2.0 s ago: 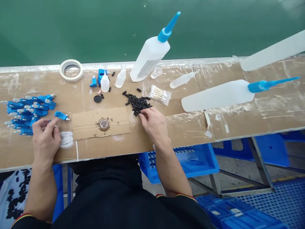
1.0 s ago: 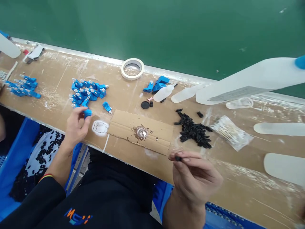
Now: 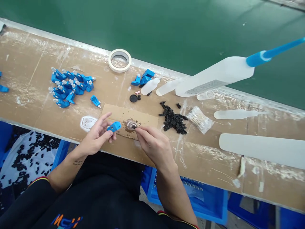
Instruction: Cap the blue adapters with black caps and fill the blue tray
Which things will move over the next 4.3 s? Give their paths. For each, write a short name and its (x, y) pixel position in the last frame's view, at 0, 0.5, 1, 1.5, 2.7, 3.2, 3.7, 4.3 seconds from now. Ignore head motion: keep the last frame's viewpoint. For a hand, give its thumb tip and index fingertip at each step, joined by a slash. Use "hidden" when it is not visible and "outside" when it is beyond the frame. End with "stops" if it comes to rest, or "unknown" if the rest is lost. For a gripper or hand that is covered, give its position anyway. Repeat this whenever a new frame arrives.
blue adapter: (114, 127) (113, 137) (132, 142) (128, 142) (175, 191) hidden hidden hidden
small black cap: (134, 127) (149, 130) (147, 143) hidden hidden hidden hidden hidden
left hand: (113, 132)/(113, 114) (117, 126)/(123, 122) (135, 146)/(138, 139) (136, 150)/(139, 143) (167, 195)/(179, 199) unknown
right hand: (139, 131)/(133, 130) (148, 133)/(149, 131) (146, 146)/(147, 145) (137, 151)/(130, 153) (182, 193)/(171, 190) (178, 182)/(176, 180) (197, 177)/(195, 182) (193, 132)/(189, 130)

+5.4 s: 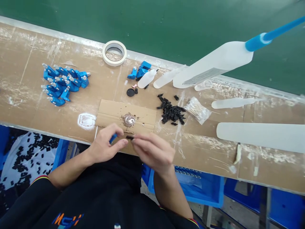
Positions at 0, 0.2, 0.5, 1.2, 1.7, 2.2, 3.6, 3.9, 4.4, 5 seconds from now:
blue adapter: (113, 138) (101, 129) (97, 133) (122, 133) (129, 141) (128, 144) (188, 181) hidden hidden hidden
small black cap: (130, 137) (135, 120) (136, 120) (156, 134) (136, 143) hidden hidden hidden hidden hidden
left hand: (123, 139)/(121, 137) (107, 136)/(102, 123) (98, 137)/(98, 125) (128, 139)/(127, 126) (131, 147)/(132, 134) (131, 145)/(132, 141) (155, 171)/(171, 180) (144, 159)/(157, 169) (137, 148)/(147, 155) (70, 100)/(62, 86)
right hand: (135, 140)/(130, 140) (140, 124)/(136, 125) (140, 125)/(136, 126) (155, 139)/(158, 136) (136, 146)/(136, 146) (131, 149)/(129, 143) (193, 183)/(188, 181) (179, 176)/(177, 177) (171, 173)/(174, 174) (193, 136)/(187, 136)

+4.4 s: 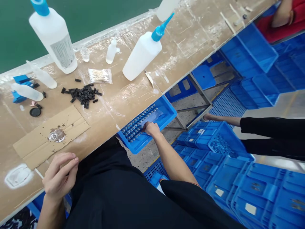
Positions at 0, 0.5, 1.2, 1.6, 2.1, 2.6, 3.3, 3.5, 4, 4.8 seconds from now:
blue adapter: hidden outside outside (37, 182) (38, 178) (41, 175) (46, 182) (57, 184) (79, 167) (149, 124)
small black cap: hidden hidden (75, 140) (55, 164) (56, 146) (55, 146) hidden hidden hidden hidden
left hand: (76, 160)/(79, 162) outside outside (47, 177)/(43, 168) (40, 180)/(39, 170) (24, 175)/(46, 167) (44, 183)/(56, 175) (64, 183)/(61, 178) (79, 170)/(82, 165) (117, 155)/(122, 147)
right hand: (142, 130)/(144, 129) (102, 112)/(104, 112) (73, 145)/(79, 139) (54, 169)/(61, 162) (63, 147)/(57, 151) (60, 145)/(58, 149) (57, 178)/(47, 184) (54, 183)/(55, 174) (79, 166)/(84, 163) (152, 126)/(150, 126)

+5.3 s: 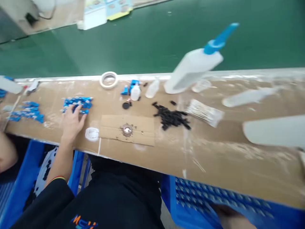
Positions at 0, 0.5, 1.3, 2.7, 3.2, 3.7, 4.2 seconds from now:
blue adapter: hidden (71, 123) (124, 151) (117, 145) (121, 152) (133, 160) (164, 197)
left hand: (84, 115)/(81, 106) (68, 121)/(68, 121) (135, 153)/(138, 150) (120, 147)/(120, 147) (121, 153)/(121, 153) (130, 163)/(136, 166) (166, 205)/(157, 201)
right hand: (211, 200)/(214, 209) (227, 162)/(222, 159) (139, 153)/(135, 152) (123, 151)/(118, 152) (126, 164)/(120, 156) (136, 165)/(136, 157) (170, 198)/(161, 195)

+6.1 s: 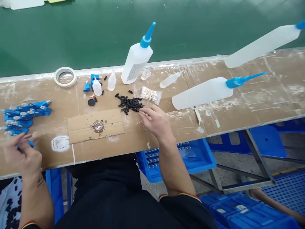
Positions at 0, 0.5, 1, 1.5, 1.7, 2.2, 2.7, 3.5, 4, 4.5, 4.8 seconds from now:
blue adapter: (28, 144) (80, 154) (99, 149) (86, 152) (76, 146) (71, 145) (91, 143) (96, 154) (104, 156) (125, 182) (152, 169)
small black cap: hidden (129, 126) (113, 148) (103, 136) (99, 132) (97, 130) (108, 135) hidden hidden hidden hidden
left hand: (33, 139)/(24, 136) (90, 152)/(86, 144) (111, 146)/(113, 149) (97, 147)/(97, 149) (86, 147)/(80, 140) (75, 146)/(74, 139) (85, 135)/(97, 138) (101, 158)/(100, 154) (108, 161)/(105, 158) (126, 182)/(118, 183) (145, 178)/(149, 165)
right hand: (142, 114)/(141, 114) (128, 126)/(130, 126) (112, 148)/(111, 147) (101, 148)/(94, 150) (103, 135)/(99, 136) (103, 130)/(99, 133) (106, 139)/(107, 136) (102, 155)/(98, 147) (110, 156)/(108, 152) (131, 182)/(131, 186) (162, 168)/(161, 177)

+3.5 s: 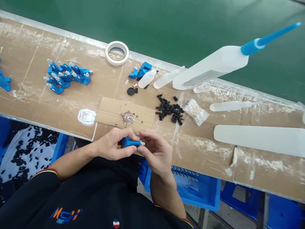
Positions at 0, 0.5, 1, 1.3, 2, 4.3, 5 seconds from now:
blue adapter: (132, 142) (133, 147) (138, 179) (163, 179) hidden hidden hidden
left hand: (135, 149)/(134, 144) (136, 154)/(132, 149) (138, 179)/(130, 176) (154, 184)/(163, 174) (143, 170)/(148, 171) (136, 170)/(141, 170) (74, 98)/(73, 92)
right hand: (137, 146)/(137, 137) (140, 150)/(140, 145) (148, 183)/(140, 184) (175, 184)/(167, 189) (174, 173)/(178, 176) unknown

